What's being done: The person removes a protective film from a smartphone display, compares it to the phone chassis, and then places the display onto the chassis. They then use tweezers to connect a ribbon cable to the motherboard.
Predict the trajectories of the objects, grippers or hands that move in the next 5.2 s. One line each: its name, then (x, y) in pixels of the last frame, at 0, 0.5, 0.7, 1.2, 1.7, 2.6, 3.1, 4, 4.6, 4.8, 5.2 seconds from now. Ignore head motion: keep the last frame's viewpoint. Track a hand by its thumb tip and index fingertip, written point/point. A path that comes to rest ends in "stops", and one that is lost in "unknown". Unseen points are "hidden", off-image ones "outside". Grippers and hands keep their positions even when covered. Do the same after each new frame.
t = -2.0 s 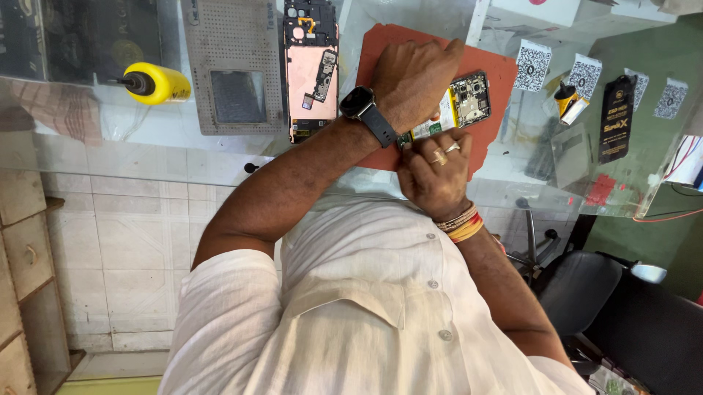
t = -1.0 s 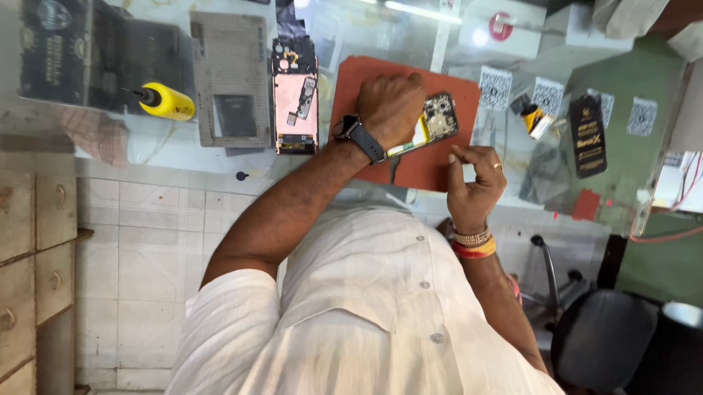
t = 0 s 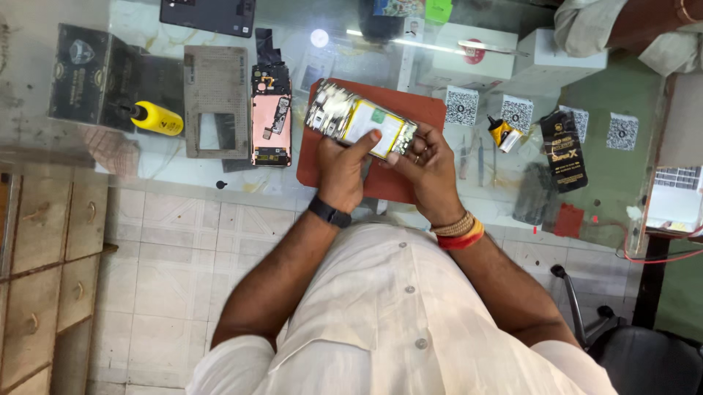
open phone chassis with yellow-edged battery: (361, 122) (368, 155) (366, 155) (363, 159) (365, 160) (362, 159) (359, 157) (362, 157) (354, 155) (357, 156) (361, 155)
left hand: (376, 133)/(369, 121) (364, 195)/(366, 199) (360, 188)/(350, 169) (360, 183)/(373, 152) (362, 185)/(372, 154) (361, 184)/(371, 151) (360, 183)/(370, 151) (361, 191)/(368, 153) (368, 193)/(370, 150) (368, 194)/(369, 150) (378, 194)/(373, 152)
right hand: (392, 159)/(405, 124) (399, 156)/(405, 124) (395, 156)/(400, 130) (391, 165)/(398, 145) (409, 154)/(409, 148) (402, 164)/(399, 146) (396, 167)/(397, 144) (407, 163)/(406, 149) (397, 164)/(397, 148) (414, 163)/(413, 149) (409, 167)/(407, 152)

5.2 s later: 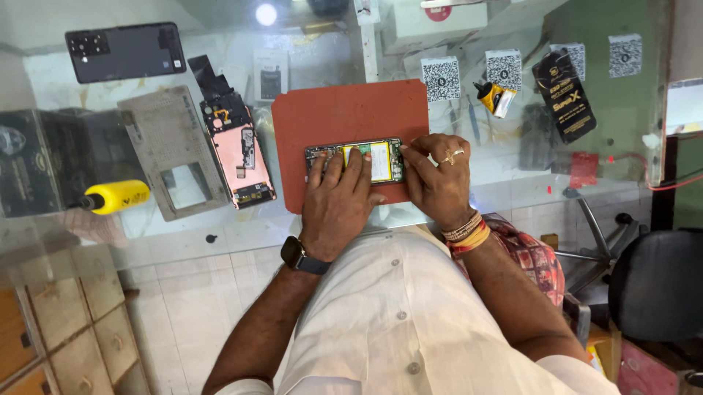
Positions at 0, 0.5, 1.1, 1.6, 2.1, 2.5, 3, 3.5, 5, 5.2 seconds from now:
open phone chassis with yellow-edged battery: (355, 163) (359, 162) (355, 162) (355, 165) (359, 163) (363, 155) (367, 158) (362, 159) (350, 185) (352, 179)
left hand: (383, 198)/(366, 156) (388, 191)/(368, 156) (378, 186)/(371, 156) (381, 200)/(371, 163) (391, 194)/(364, 155) (411, 179)/(376, 148) (411, 193)/(377, 152) (421, 199)/(366, 152) (402, 235)/(379, 176) (400, 231)/(379, 172)
right hand: (409, 162)/(404, 148) (413, 151)/(410, 143) (544, 153)/(544, 162) (470, 191)/(469, 191) (475, 105)/(488, 107) (460, 145)/(478, 133) (455, 156)/(469, 143) (433, 223)/(439, 213) (385, 335)/(392, 324) (399, 314)/(404, 304)

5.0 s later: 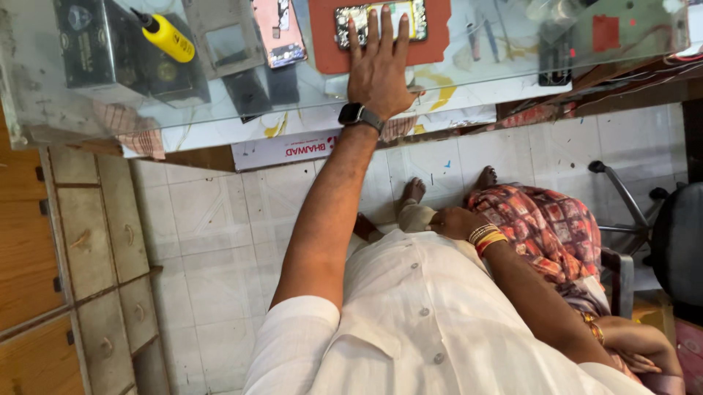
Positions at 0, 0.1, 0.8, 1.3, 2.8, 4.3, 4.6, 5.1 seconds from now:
open phone chassis with yellow-edged battery: (380, 24) (382, 21) (389, 10) outside (385, 8) stops
left hand: (430, 90)/(408, 4) (428, 89)/(407, 5) (449, 62)/(407, 6) (453, 39)/outside (450, 42)/outside stops
right hand: (414, 224)/(420, 222) (428, 193)/(433, 191) unknown

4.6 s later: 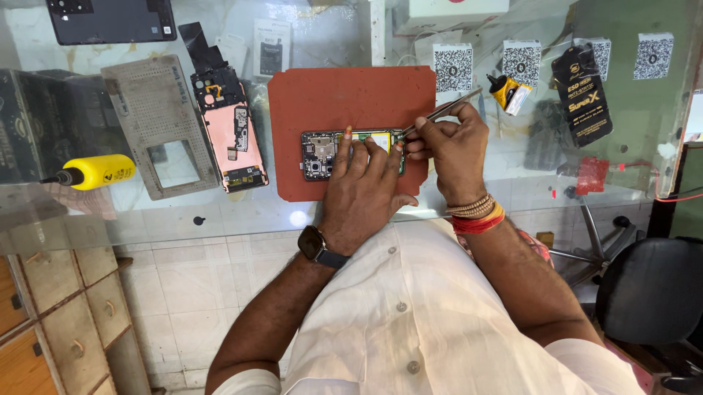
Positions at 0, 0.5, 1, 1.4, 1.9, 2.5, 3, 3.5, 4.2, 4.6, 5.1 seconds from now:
metal tweezers: (442, 112) (443, 112) (447, 138) (443, 145) (443, 143) (441, 143) (441, 142) (441, 144) (442, 146) (442, 146) (440, 151)
left hand: (417, 203)/(394, 145) (417, 204)/(395, 144) (413, 203)/(397, 144) (381, 145)/(388, 123) (386, 137)/(402, 103) (386, 122)/(399, 102) (386, 121)/(397, 101) (385, 122)/(397, 103) (387, 115)/(397, 104) (387, 116)/(396, 103) (385, 109)/(394, 104)
right hand: (421, 119)/(433, 114) (424, 119)/(434, 114) (430, 135)/(438, 130) (420, 143)/(425, 137) stops

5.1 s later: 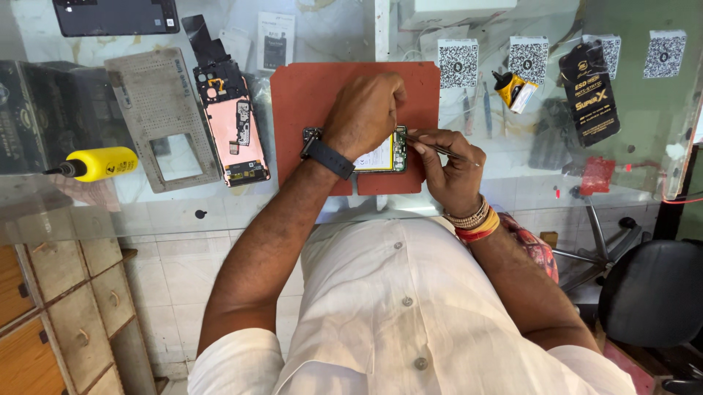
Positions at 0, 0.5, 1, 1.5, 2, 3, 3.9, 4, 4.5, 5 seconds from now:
metal tweezers: (442, 149) (441, 148) (441, 147) (441, 148) (440, 148) (439, 149) (437, 154) (441, 150) (434, 174) (421, 168)
left hand: (388, 105)/(397, 101) (388, 104)/(395, 101) (391, 104)/(396, 102) (392, 104)/(397, 102) (394, 106)/(399, 102) (394, 105)/(397, 103) (396, 107)/(397, 101) (398, 103)/(399, 99) (402, 178)/(401, 149) (408, 186)/(397, 148)
right hand: (419, 142)/(423, 140) (421, 142)/(423, 140) (421, 143)/(424, 139) (421, 143)/(423, 141) (421, 144)/(423, 141) (422, 144)/(423, 141) (417, 144)/(421, 142) (424, 143)/(428, 141) (431, 151)/(413, 135) (414, 149)/(401, 131)

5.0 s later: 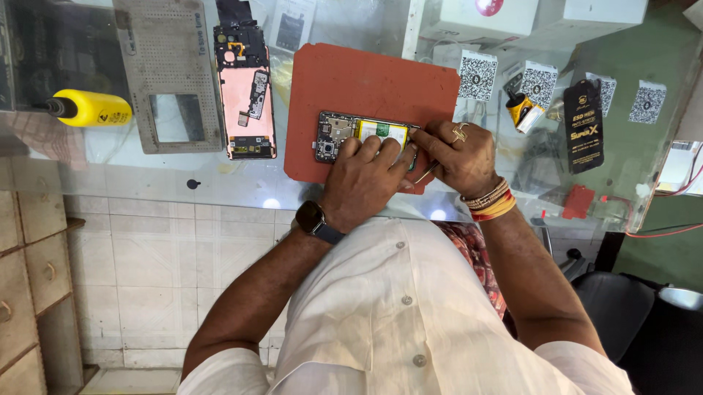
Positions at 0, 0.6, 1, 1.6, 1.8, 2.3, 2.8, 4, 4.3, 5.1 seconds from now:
metal tweezers: (427, 171) (440, 157) (493, 104) (462, 103) (464, 104) stops
left hand: (412, 187)/(407, 148) (413, 188)/(412, 146) (417, 192)/(416, 144) (432, 192)/(419, 147) (436, 189)/(422, 142) (436, 188)/(422, 139) (436, 188)/(420, 139) stops
right hand: (422, 152)/(414, 132) (430, 142)/(420, 126) (475, 106)/(465, 101) (446, 111)/(442, 110) (444, 113)/(441, 113) (441, 114)/(438, 115) (441, 111)/(435, 112) (444, 111)/(438, 112) stops

